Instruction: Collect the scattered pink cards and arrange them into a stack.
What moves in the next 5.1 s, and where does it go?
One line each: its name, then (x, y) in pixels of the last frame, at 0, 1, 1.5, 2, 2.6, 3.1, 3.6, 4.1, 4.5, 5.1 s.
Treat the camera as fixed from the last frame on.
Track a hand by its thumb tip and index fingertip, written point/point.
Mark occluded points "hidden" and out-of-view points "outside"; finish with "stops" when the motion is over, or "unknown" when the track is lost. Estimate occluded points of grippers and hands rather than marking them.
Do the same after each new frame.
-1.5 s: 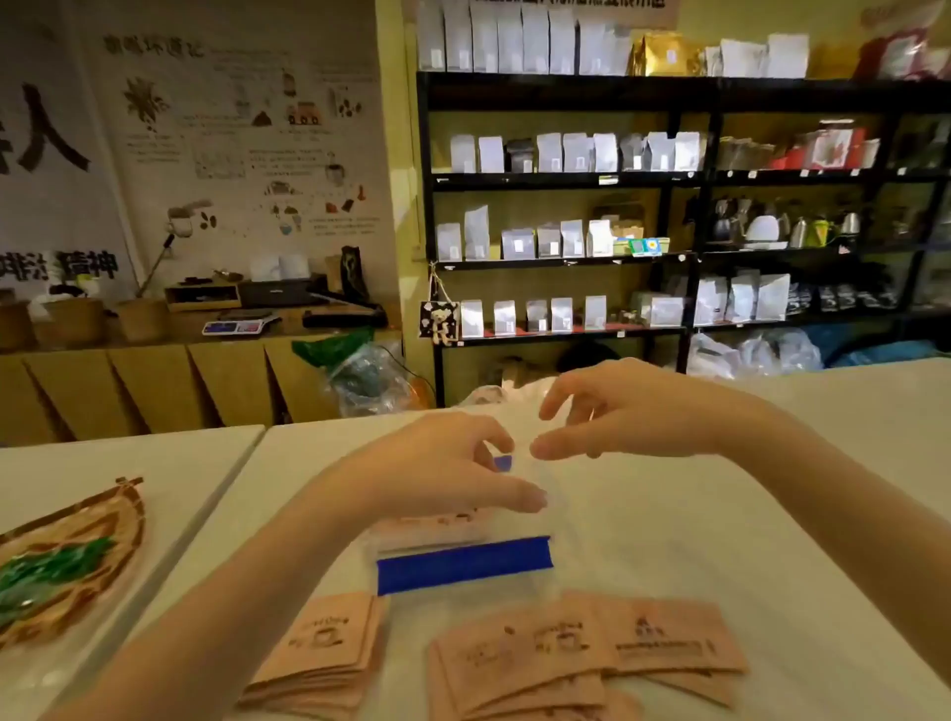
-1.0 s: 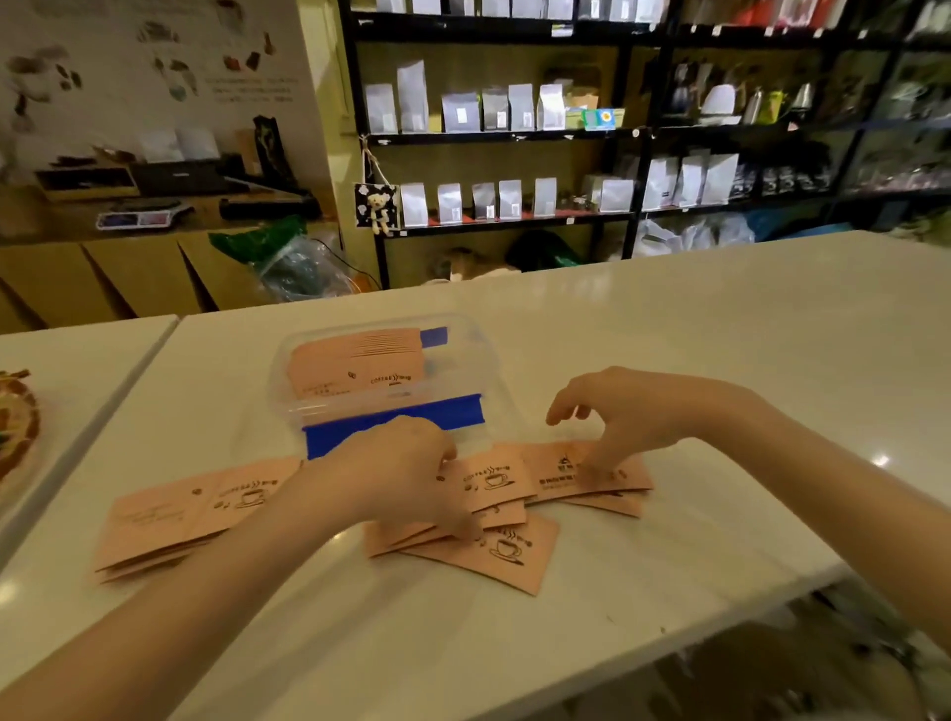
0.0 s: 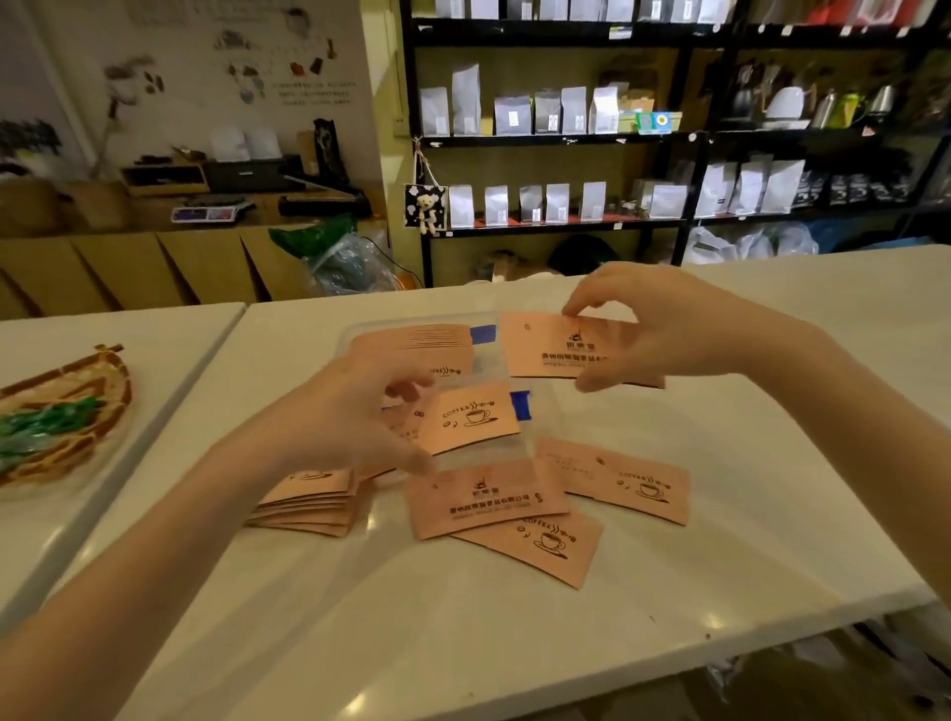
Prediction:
pink card with logo and text: (580, 349) (246, 460) (253, 469) (253, 469) (253, 469) hidden hidden hidden hidden hidden
pink card with logo and text: (486, 495) (486, 495) (486, 495) (486, 495) (489, 490) (386, 435) (261, 465) (236, 486) hidden hidden
pink card with coffee cup drawing: (614, 479) (614, 479) (614, 479) (614, 479) (613, 464) (530, 377) (270, 418) (257, 443) (269, 455) (269, 455)
left hand: (447, 459)/(452, 368) (246, 510)/(234, 387) (314, 471)/(315, 378) (504, 520)/(505, 424) (497, 526)/(491, 451) (380, 487)/(393, 388) (252, 483)/(270, 400) (256, 494)/(252, 411) (297, 488)/(299, 400) (486, 524)/(500, 433)
right hand: (565, 381)/(548, 312) (248, 491)/(249, 434) (300, 461)/(291, 401) (541, 461)/(525, 400) (598, 486)/(595, 432) (518, 400)/(510, 342) (251, 445)/(254, 391) (244, 472)/(253, 414) (283, 464)/(279, 397) (499, 525)/(486, 430)

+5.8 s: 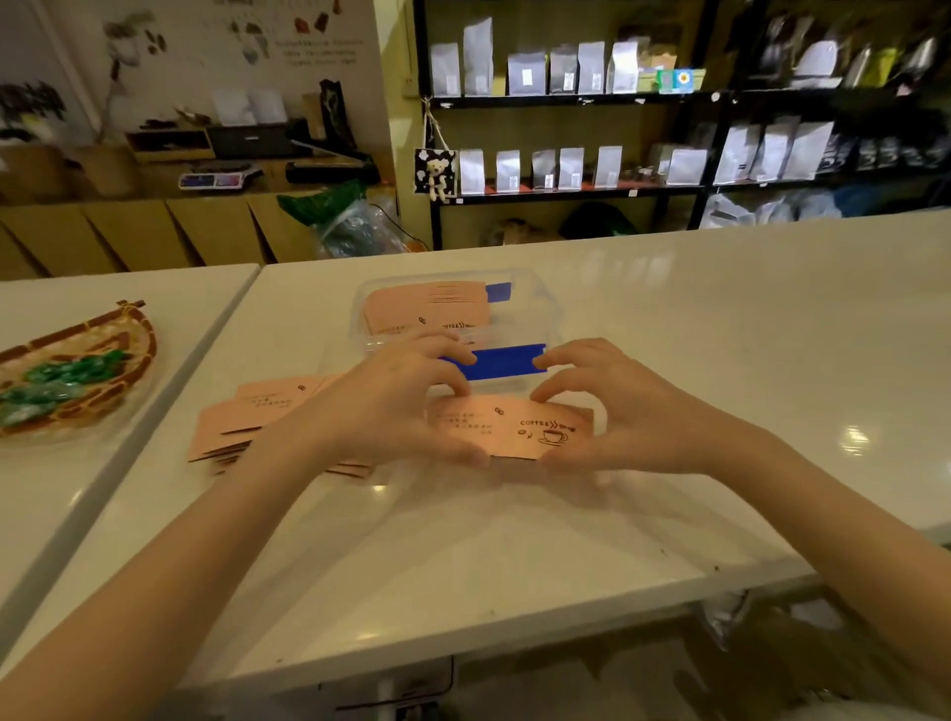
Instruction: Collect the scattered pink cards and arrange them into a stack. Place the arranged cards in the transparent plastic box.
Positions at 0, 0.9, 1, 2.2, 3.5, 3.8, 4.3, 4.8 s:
stack of pink cards: (260, 431) (260, 431) (260, 431) (268, 416) (403, 407) (405, 408) (413, 397) (421, 401)
pink card with coffee cup drawing: (510, 427) (282, 392) (282, 403) (281, 438) hidden hidden hidden hidden
left hand: (492, 453)/(489, 390) (254, 424)/(261, 373) (256, 433)/(269, 384) (264, 442)/(292, 423) (388, 449)/(384, 378) (383, 466)/(380, 403) (416, 457)/(379, 377) (421, 456)/(386, 382)
right hand: (529, 457)/(509, 398) (293, 415)/(290, 367) (298, 432)/(295, 380) (303, 427)/(326, 403) (455, 451)/(426, 379) (475, 464)/(433, 370) (445, 454)/(433, 336) (460, 451)/(452, 373)

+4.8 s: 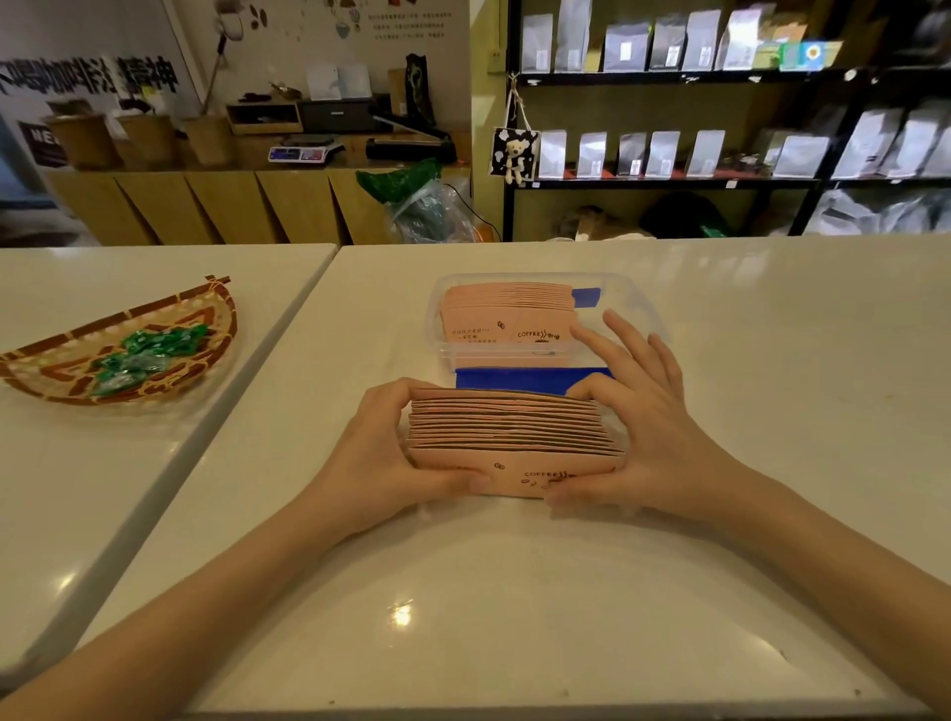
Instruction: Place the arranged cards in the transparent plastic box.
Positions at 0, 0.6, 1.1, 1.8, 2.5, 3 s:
stack of pink cards: (510, 440) (514, 437) (512, 439) (524, 275) (513, 329) (510, 329)
left hand: (496, 489)/(461, 396) (513, 493)/(490, 394) (481, 466)/(478, 399) (477, 280)/(483, 238) (475, 338)/(479, 310) (472, 339)/(480, 305)
right hand: (540, 491)/(535, 394) (528, 482)/(535, 377) (550, 467)/(539, 402) (565, 290)/(564, 245) (545, 335)/(539, 304) (545, 336)/(540, 307)

